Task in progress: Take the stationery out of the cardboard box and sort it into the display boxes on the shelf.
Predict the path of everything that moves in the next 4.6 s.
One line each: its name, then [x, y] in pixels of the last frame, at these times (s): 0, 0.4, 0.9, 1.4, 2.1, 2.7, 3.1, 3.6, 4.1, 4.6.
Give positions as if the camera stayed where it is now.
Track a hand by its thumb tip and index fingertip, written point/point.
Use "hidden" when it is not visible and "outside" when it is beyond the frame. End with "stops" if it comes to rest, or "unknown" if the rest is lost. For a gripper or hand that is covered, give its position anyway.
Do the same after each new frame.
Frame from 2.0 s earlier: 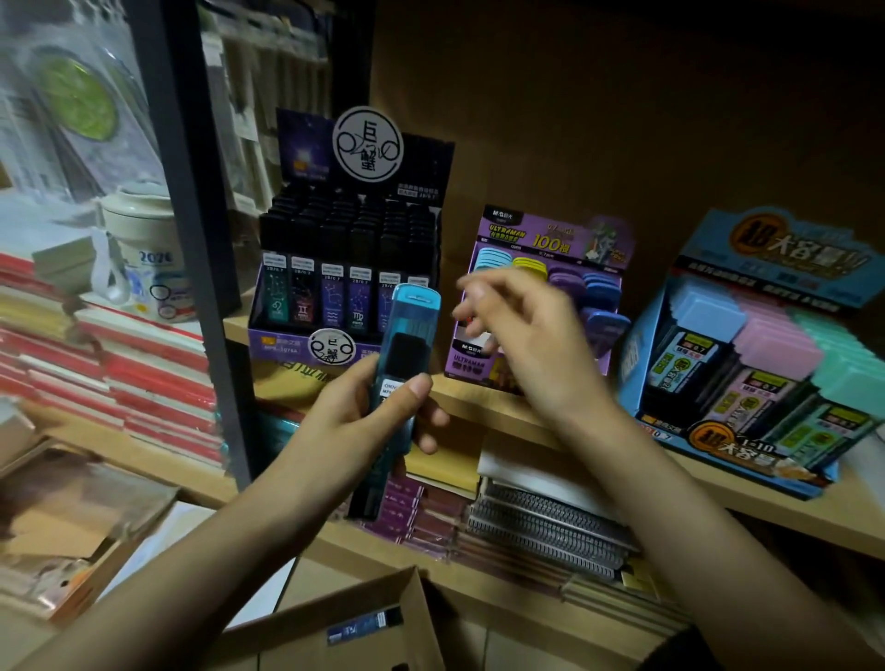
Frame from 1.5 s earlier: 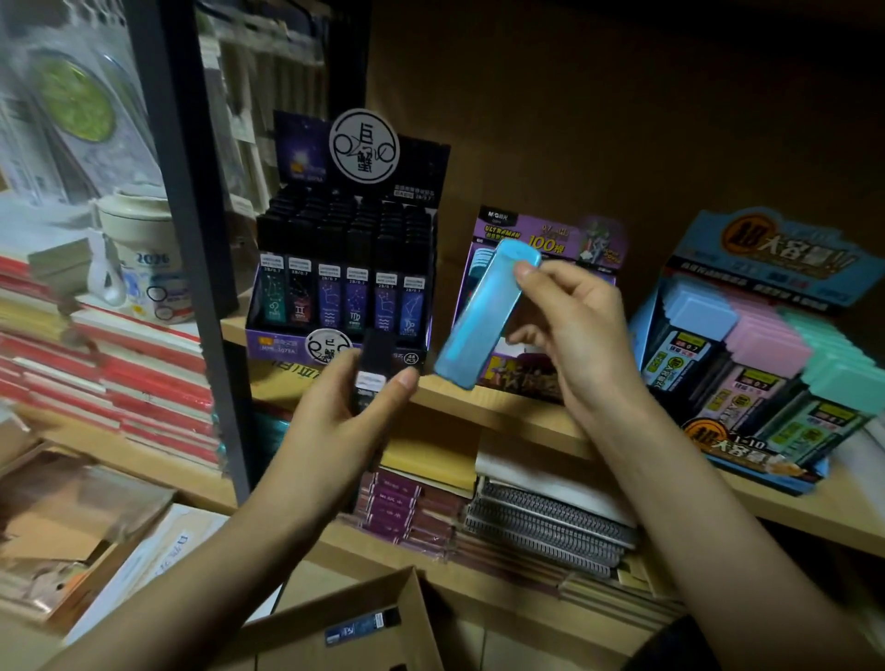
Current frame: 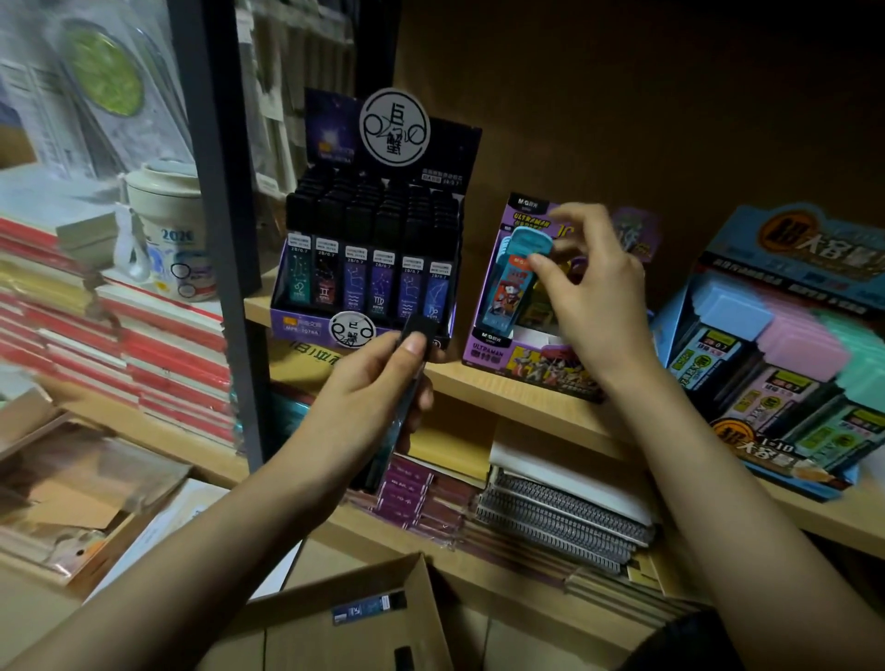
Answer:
light green-patterned lead tube with black cap: [396, 404] [400, 408] [405, 399] [352, 294] [297, 274] stops
teal lead tube with black cap: [404, 660] [404, 660] [404, 660] [404, 660] [404, 660] [404, 660] [404, 660] outside outside outside
left hand: [418, 337]/[449, 355] [424, 341]/[432, 366] [408, 362]/[428, 373] [302, 350]/[302, 334] [294, 327]/[282, 290] [244, 628]/[255, 608] outside outside outside outside
right hand: [532, 250]/[544, 219] [532, 249]/[534, 247] [436, 325]/[424, 327] [381, 223]/[369, 223] [293, 223]/[294, 205] [354, 508]/[349, 493] outside outside outside outside

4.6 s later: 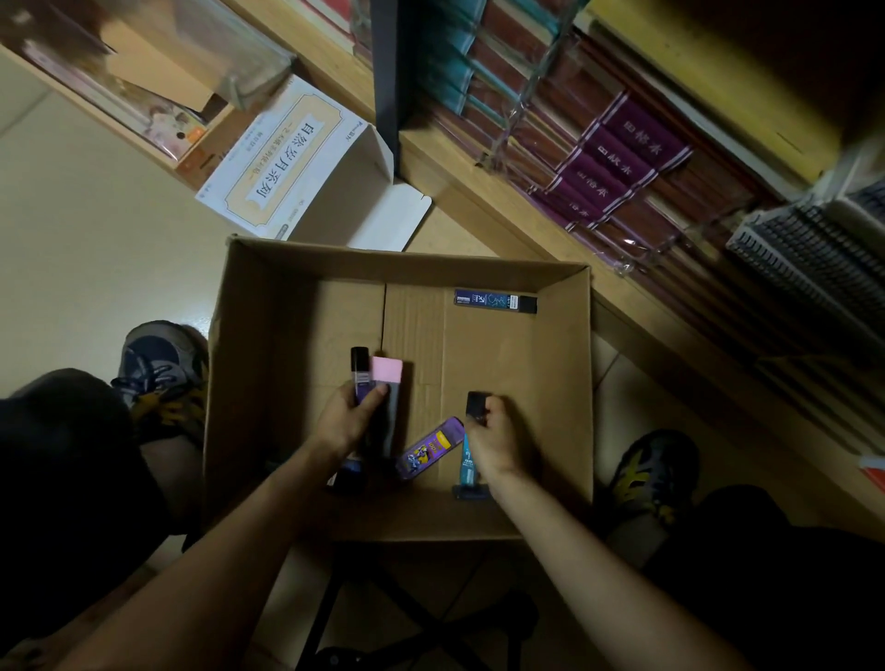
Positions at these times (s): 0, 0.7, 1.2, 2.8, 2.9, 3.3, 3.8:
teal lead tube with black cap: [472, 440] [444, 424] [520, 348] hidden hidden hidden hidden
purple lead tube with black cap: [361, 390] [335, 407] [428, 387] hidden hidden hidden hidden
wide lead case with pink cap: [384, 407] [359, 418] [449, 404] hidden hidden hidden hidden
purple cartoon lead case: [430, 448] [404, 447] [462, 384] hidden hidden hidden hidden
left hand: [382, 387]/[382, 385] [361, 404]/[361, 400] [459, 371]/[466, 382] unknown
right hand: [464, 418]/[468, 406] [429, 428]/[434, 418] [479, 335]/[483, 323] unknown

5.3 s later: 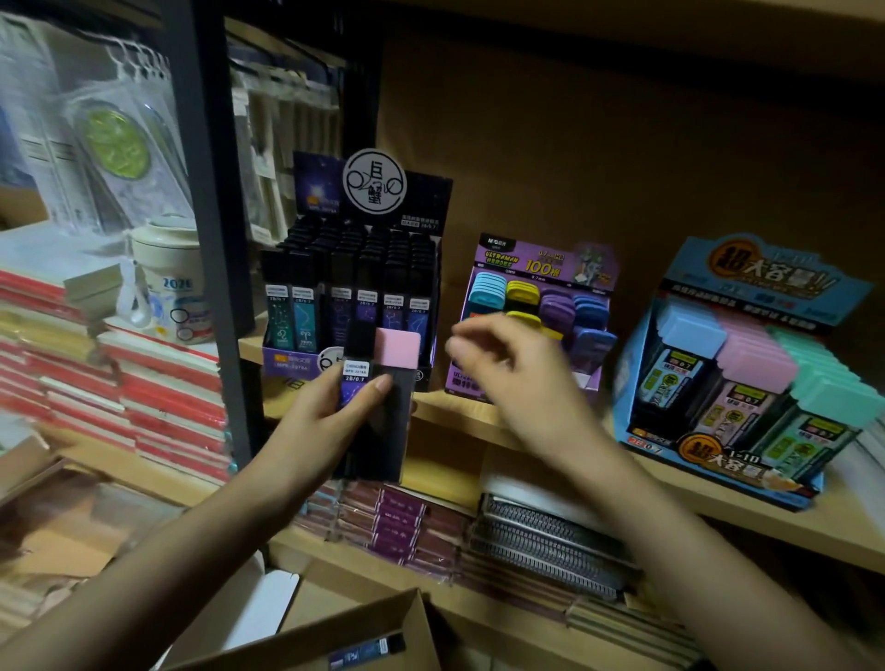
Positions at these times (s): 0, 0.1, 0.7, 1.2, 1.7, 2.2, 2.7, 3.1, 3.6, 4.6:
purple lead tube with black cap: [353, 394] [352, 393] [355, 395] [500, 442] [616, 453] [585, 458] [547, 434] [442, 412] [338, 290] [337, 318]
wide lead case with pink cap: [387, 404] [387, 405] [385, 398] [525, 425] [852, 387] [787, 409] [750, 411] stops
left hand: [382, 380]/[395, 367] [380, 381]/[397, 365] [364, 376]/[388, 350] [538, 421]/[555, 399] [657, 420]/[673, 439] [622, 412]/[614, 445] [562, 398]/[579, 411] [450, 370]/[479, 369] [304, 363]/[259, 304] [321, 362]/[283, 297]
right hand: [448, 341]/[441, 336] [407, 361]/[404, 351] [398, 345]/[416, 353] [542, 389]/[532, 373] [861, 358]/outside [781, 383]/[810, 349] [760, 371]/[752, 345] [479, 347]/[474, 341] [356, 239]/[358, 234] [346, 268]/[347, 263]

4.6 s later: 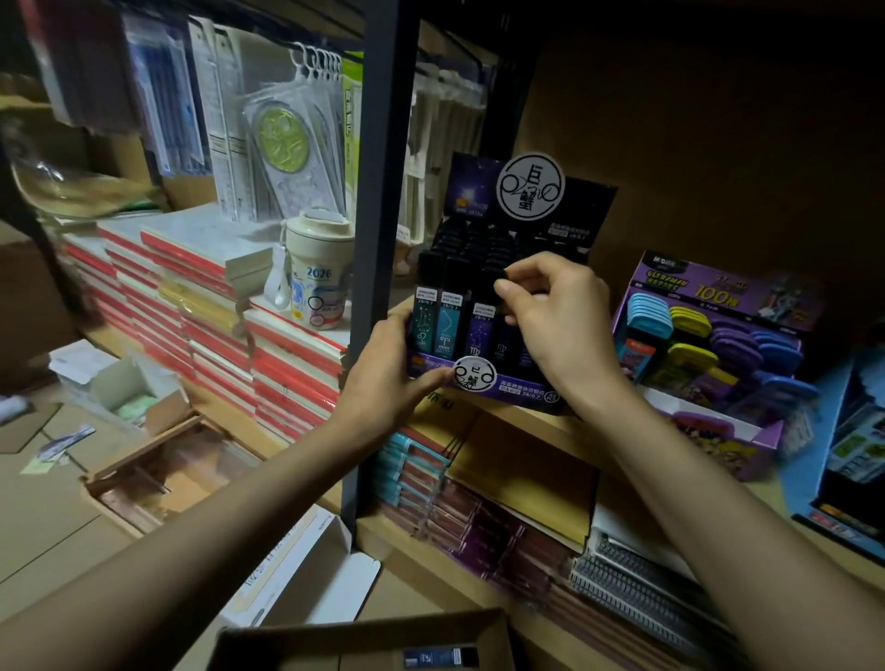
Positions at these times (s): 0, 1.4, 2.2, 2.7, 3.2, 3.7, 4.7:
dark blue lead tube with black cap: [440, 657] hidden outside outside [519, 656] [560, 492] [523, 329]
blue cartoon lead case: hidden outside outside outside [462, 666] [471, 494] [419, 403]
blue cartoon lead case: hidden hidden hidden outside [444, 668] hidden hidden
teal lead tube with black cap: hidden hidden hidden outside [433, 636] [441, 460] [377, 374]

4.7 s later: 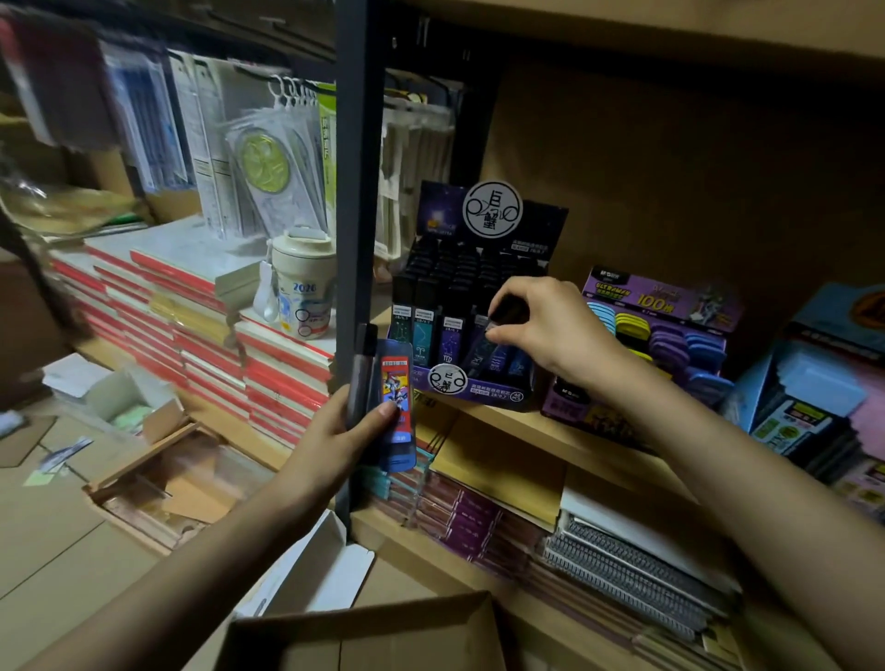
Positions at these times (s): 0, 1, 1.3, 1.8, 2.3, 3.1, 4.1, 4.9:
dark blue lead tube with black cap: [487, 339] [506, 344] stops
blue cartoon lead case: [397, 408] [501, 407] [630, 400] [723, 371] [698, 382] [738, 377] hidden hidden
blue cartoon lead case: hidden [477, 415] [524, 398] [552, 414] [565, 421] [633, 449] [718, 369] [695, 388]
teal lead tube with black cap: [359, 385] [458, 380] [496, 375] [528, 389] [539, 398] [602, 419] [577, 425] [556, 422]
left hand: [390, 407]/[388, 389] [500, 408]/[494, 391] [527, 407]/[530, 389] [558, 426]/[561, 408] [572, 434]/[572, 414] [626, 432]/[651, 446] [580, 424]/[578, 447] [561, 421]/[572, 419]
right hand: [482, 330]/[485, 309] [498, 443]/[509, 416] [662, 415]/[645, 378] [760, 355]/[732, 313] [711, 368]/[700, 346] [653, 406]/[655, 389] [735, 348]/[746, 318] [574, 373]/[576, 359]

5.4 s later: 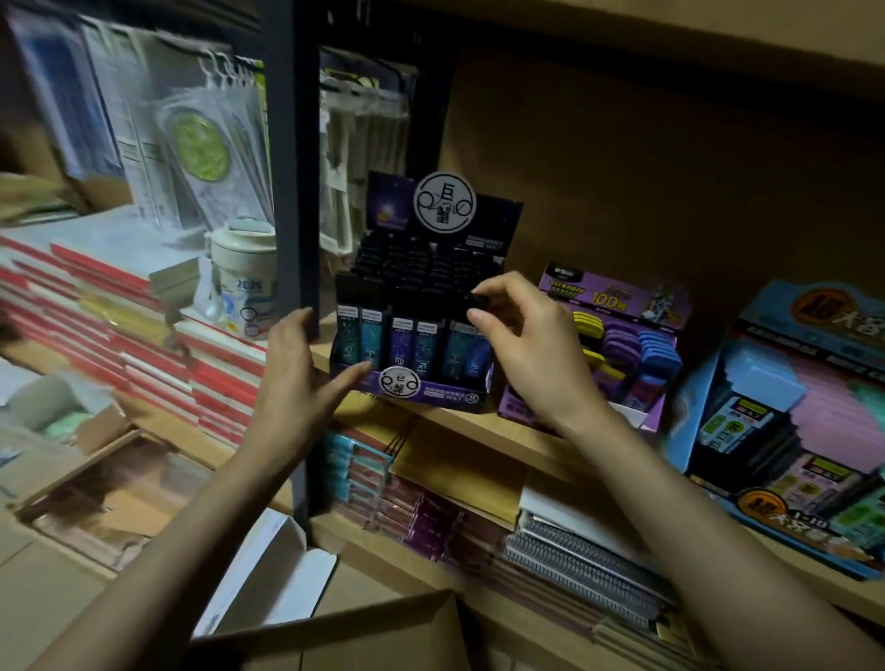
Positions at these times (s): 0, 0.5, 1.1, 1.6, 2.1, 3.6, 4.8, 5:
left hand: [365, 363]/[312, 304] [367, 372]/[344, 321] [370, 377]/[344, 332] [353, 366]/[349, 329] [382, 258]/[388, 241] [529, 366]/[543, 319] [562, 385]/[568, 349] [537, 422]/[551, 388]
right hand: [469, 308]/[467, 294] [463, 315]/[468, 302] [462, 388]/[501, 343] [454, 402]/[499, 352] [466, 278]/[507, 261] [586, 320]/[584, 315] [670, 346]/[673, 327] [691, 390]/[668, 373]

